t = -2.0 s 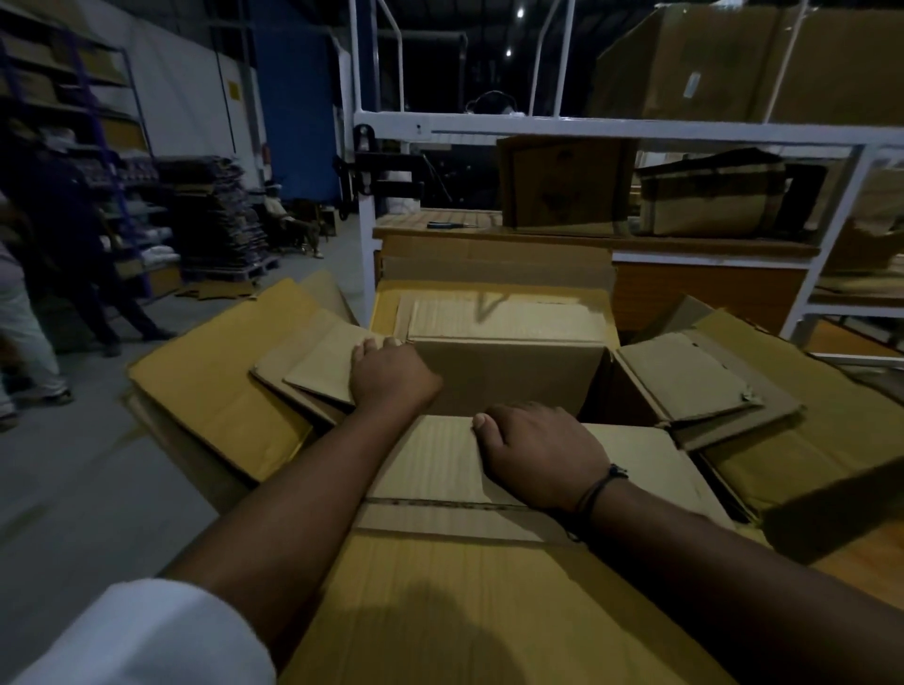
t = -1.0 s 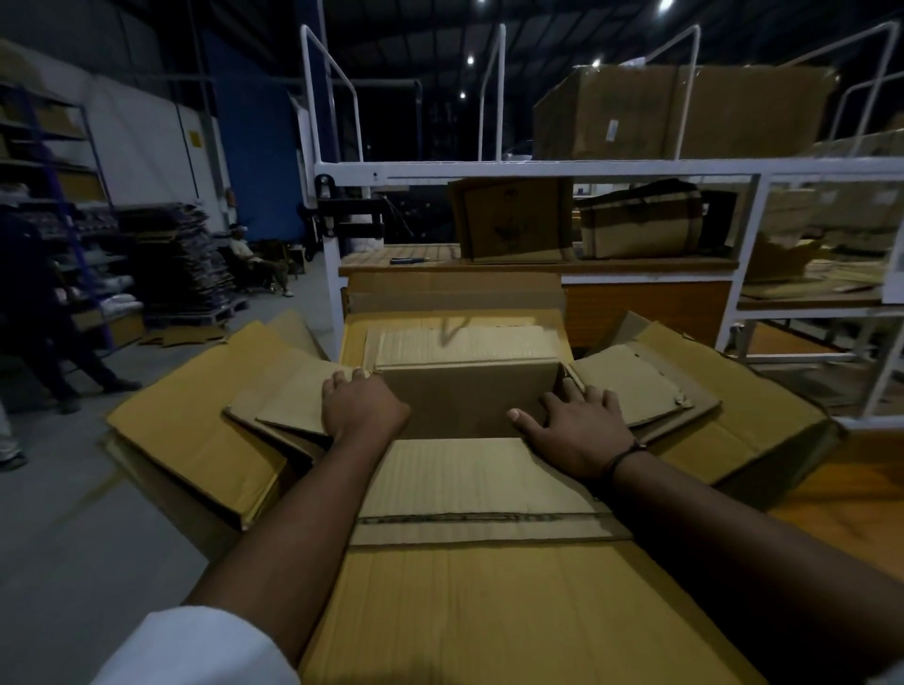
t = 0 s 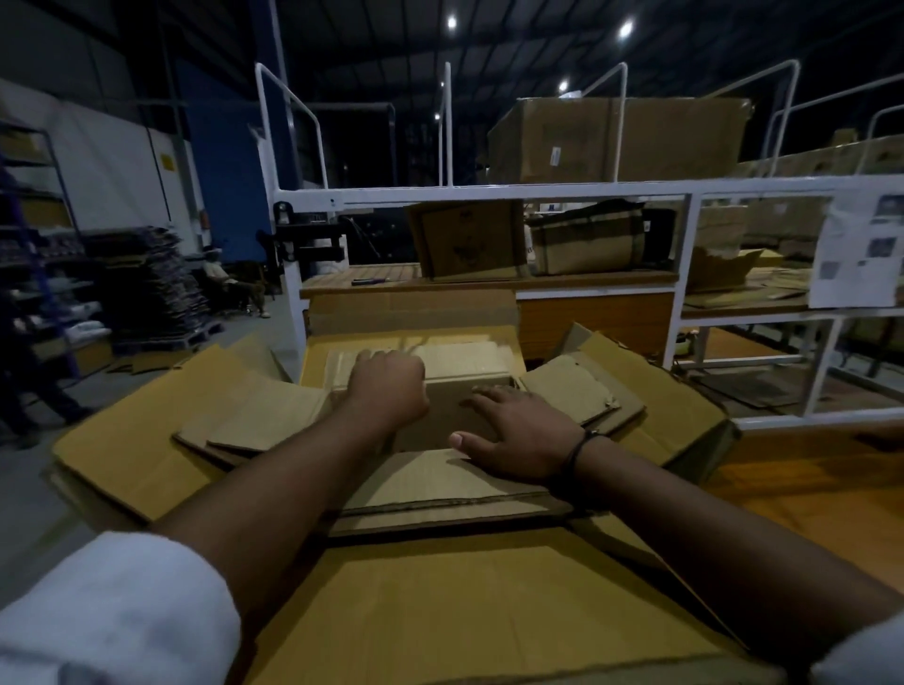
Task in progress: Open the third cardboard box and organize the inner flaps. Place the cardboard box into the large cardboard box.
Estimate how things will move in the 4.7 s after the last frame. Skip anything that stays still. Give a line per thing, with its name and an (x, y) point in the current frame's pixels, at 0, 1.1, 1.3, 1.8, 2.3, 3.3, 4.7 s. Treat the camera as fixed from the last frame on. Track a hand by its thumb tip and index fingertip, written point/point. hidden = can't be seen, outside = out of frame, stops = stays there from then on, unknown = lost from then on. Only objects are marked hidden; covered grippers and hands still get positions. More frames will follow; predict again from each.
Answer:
small Aveeno baby cardboard box: hidden outside outside outside outside outside (888, 434)
left hand: (421, 384)/(416, 386) (757, 343)/(740, 338) (799, 391)/(786, 382) outside outside outside outside/(853, 431)
right hand: (451, 433)/(461, 392) (798, 366)/(815, 338) (859, 391)/(878, 366) outside outside outside outside

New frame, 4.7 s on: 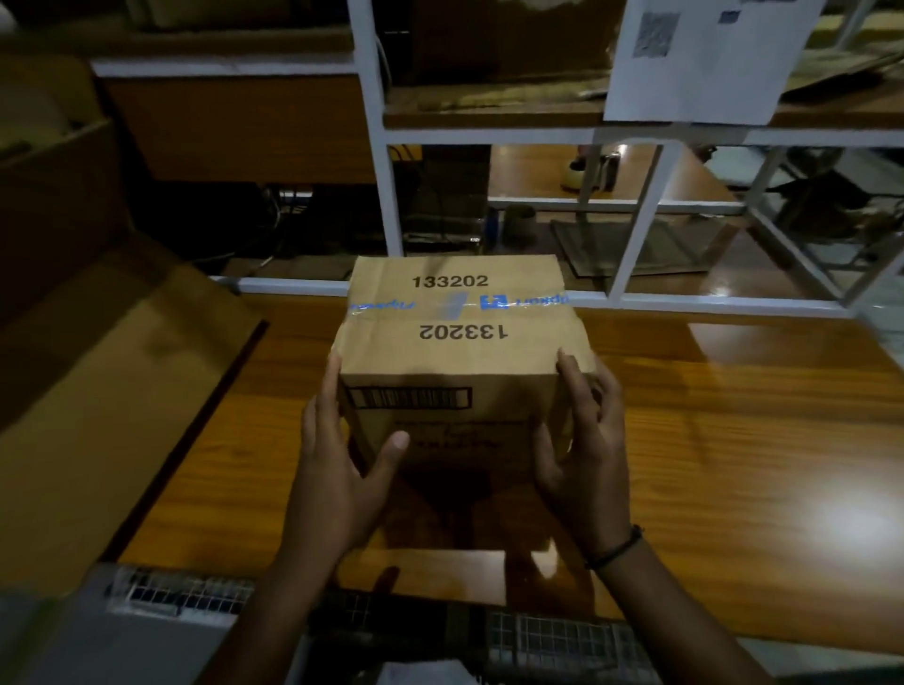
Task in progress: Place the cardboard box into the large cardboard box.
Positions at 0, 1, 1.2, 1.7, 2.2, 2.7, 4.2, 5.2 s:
small Aveeno baby cardboard box: (459, 360) (413, 369) (407, 369) (426, 376) (404, 373) (407, 385) (408, 381) (416, 350)
left hand: (409, 426)/(329, 355) (335, 374)/(331, 331) (329, 374)/(335, 342) (334, 458)/(318, 468) (313, 345)/(295, 316) (418, 350)/(405, 303) (419, 354)/(424, 313) (432, 304)/(424, 263)
right hand: (539, 422)/(571, 356) (484, 387)/(499, 372) (489, 366)/(495, 362) (464, 445)/(522, 392) (452, 350)/(509, 297) (429, 349)/(453, 308) (501, 370)/(523, 349) (534, 292)/(547, 279)

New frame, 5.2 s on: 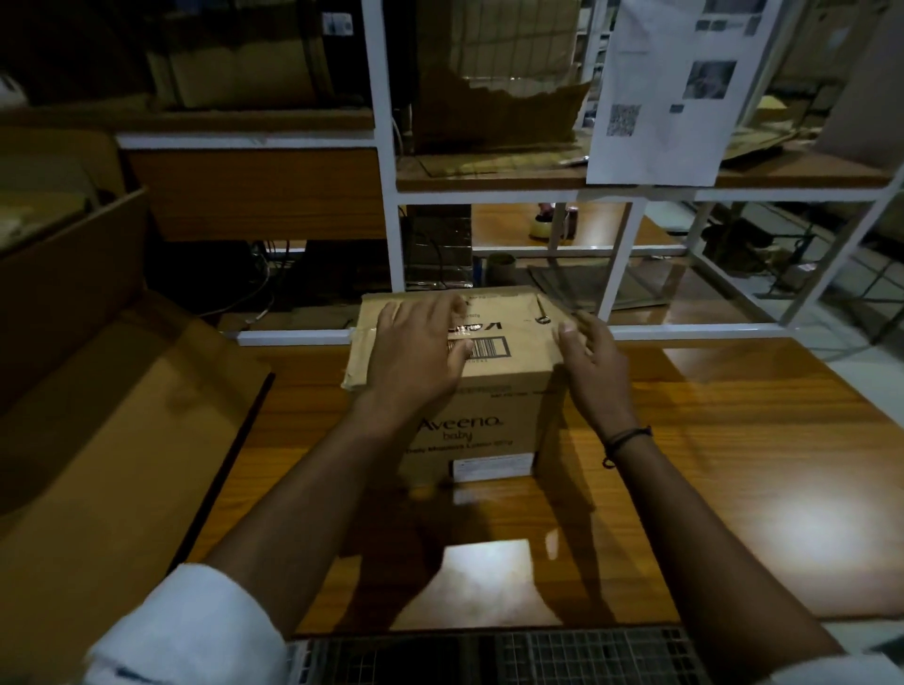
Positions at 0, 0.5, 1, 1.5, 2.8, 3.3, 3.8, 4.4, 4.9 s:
left hand: (475, 342)/(463, 306) (459, 359)/(432, 284) (442, 400)/(433, 377) (429, 411)/(429, 372) (429, 420)/(425, 385) (429, 411)/(427, 374) (436, 409)/(437, 364) (336, 355)/(307, 341) (352, 359)/(356, 383)
right hand: (564, 326)/(568, 315) (535, 309)/(548, 284) (492, 395)/(482, 374) (449, 421)/(448, 378) (455, 417)/(455, 385) (510, 403)/(511, 370) (450, 403)/(451, 379) stops

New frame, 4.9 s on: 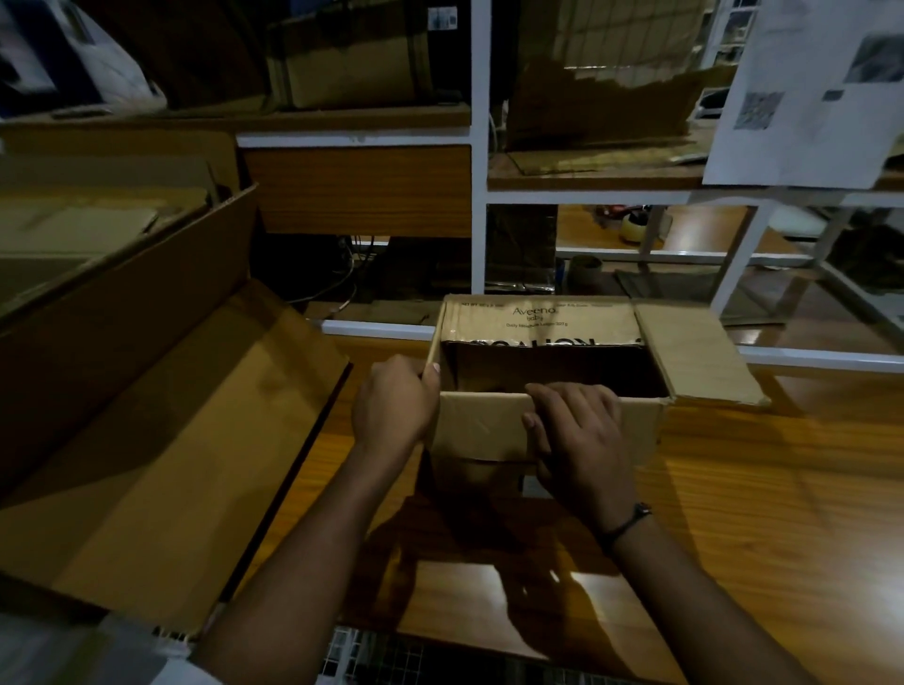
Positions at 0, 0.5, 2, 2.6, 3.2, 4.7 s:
left hand: (432, 362)/(434, 387) (437, 331)/(428, 333) (489, 311)/(507, 297) (489, 310)/(499, 310) (487, 311)/(498, 298) (486, 305)/(494, 296)
right hand: (529, 418)/(534, 392) (526, 412)/(529, 386) (528, 408)/(527, 405) (507, 309)/(506, 303) (533, 308)/(531, 302) (598, 355)/(588, 320)

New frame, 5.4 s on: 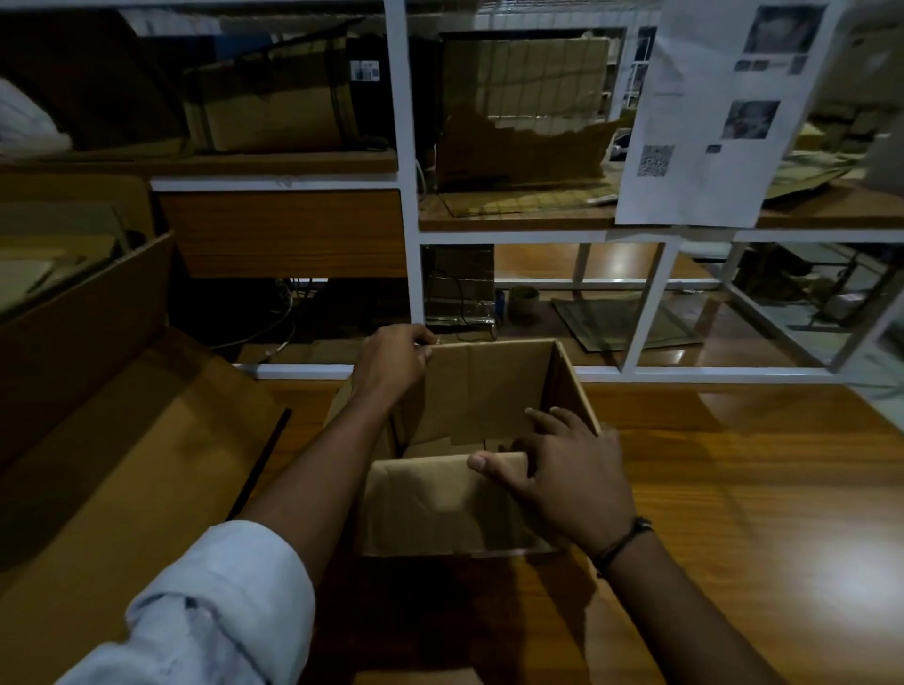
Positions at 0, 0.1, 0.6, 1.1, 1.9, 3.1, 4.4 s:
small Aveeno baby cardboard box: (477, 448) (476, 446) (472, 435) (477, 438) (465, 431) (471, 427) (422, 356)
left hand: (428, 347)/(436, 339) (425, 340)/(433, 333) (451, 429)/(422, 423) (418, 442)/(415, 427) (299, 423)/(320, 408) (410, 485)/(378, 431) (357, 399)/(326, 303)
right hand: (478, 457)/(511, 452) (476, 458)/(521, 467) (479, 442)/(520, 456) (504, 449)/(520, 454) (596, 396)/(591, 381) (522, 479)/(537, 422) (494, 358)/(502, 298)

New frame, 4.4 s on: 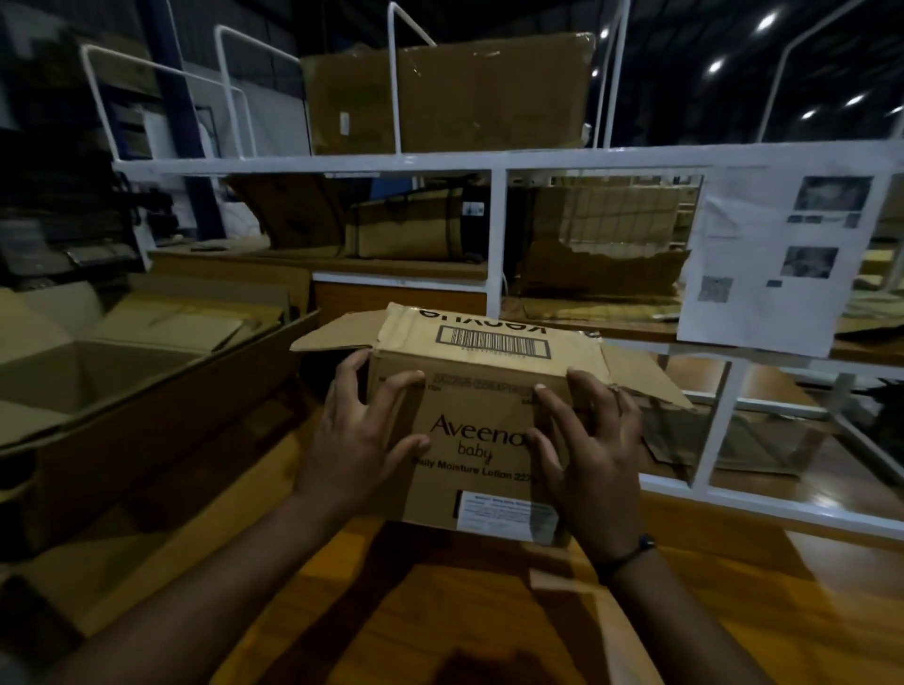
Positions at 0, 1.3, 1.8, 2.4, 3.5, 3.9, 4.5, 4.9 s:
small Aveeno baby cardboard box: (477, 424) (22, 227) (14, 262) outside outside outside (21, 328) outside
left hand: (424, 449)/(415, 373) outside outside outside outside outside outside outside
right hand: (536, 436)/(546, 388) (96, 220)/(81, 168) (78, 248)/(63, 206) (8, 286)/outside (31, 355)/(35, 272) (21, 394)/(66, 326) (62, 400)/(71, 381) (11, 334)/(25, 270)

